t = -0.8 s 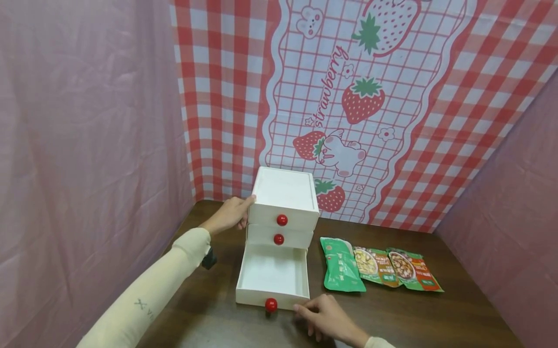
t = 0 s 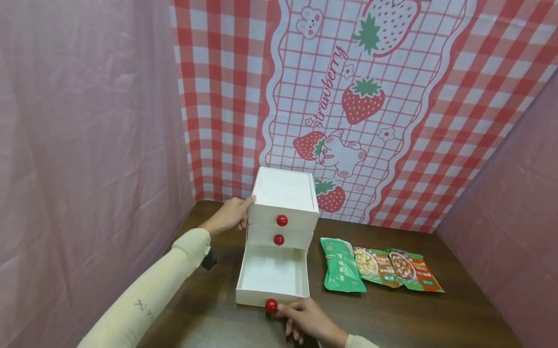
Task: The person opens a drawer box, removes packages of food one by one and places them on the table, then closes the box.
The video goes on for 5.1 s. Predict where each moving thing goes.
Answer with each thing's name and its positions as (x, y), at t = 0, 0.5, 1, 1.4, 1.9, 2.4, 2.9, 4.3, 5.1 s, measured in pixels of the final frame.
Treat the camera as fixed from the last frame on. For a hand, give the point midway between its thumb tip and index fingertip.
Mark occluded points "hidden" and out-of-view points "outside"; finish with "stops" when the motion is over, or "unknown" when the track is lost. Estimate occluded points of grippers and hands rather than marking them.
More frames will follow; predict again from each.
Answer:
white drawer with red knob: (273, 279) (273, 280) (273, 279) (273, 279) (274, 277) (275, 274) (275, 271) (274, 262) (275, 257)
right hand: (283, 311) (278, 308) (275, 304) (275, 304) (276, 300) (275, 294) (276, 288) (275, 271) (278, 263)

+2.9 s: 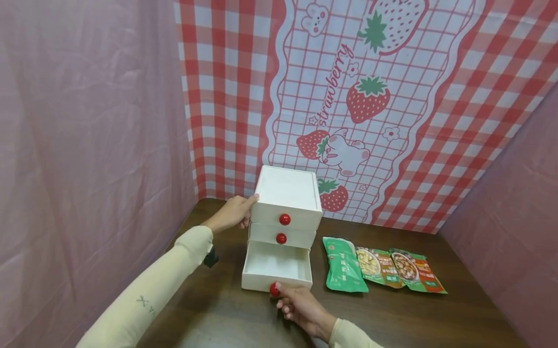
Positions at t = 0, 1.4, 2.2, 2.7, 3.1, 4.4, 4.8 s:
white drawer with red knob: (277, 271) (276, 262) (277, 256) (278, 254) stops
right hand: (278, 288) (277, 270) (280, 262) (280, 257) stops

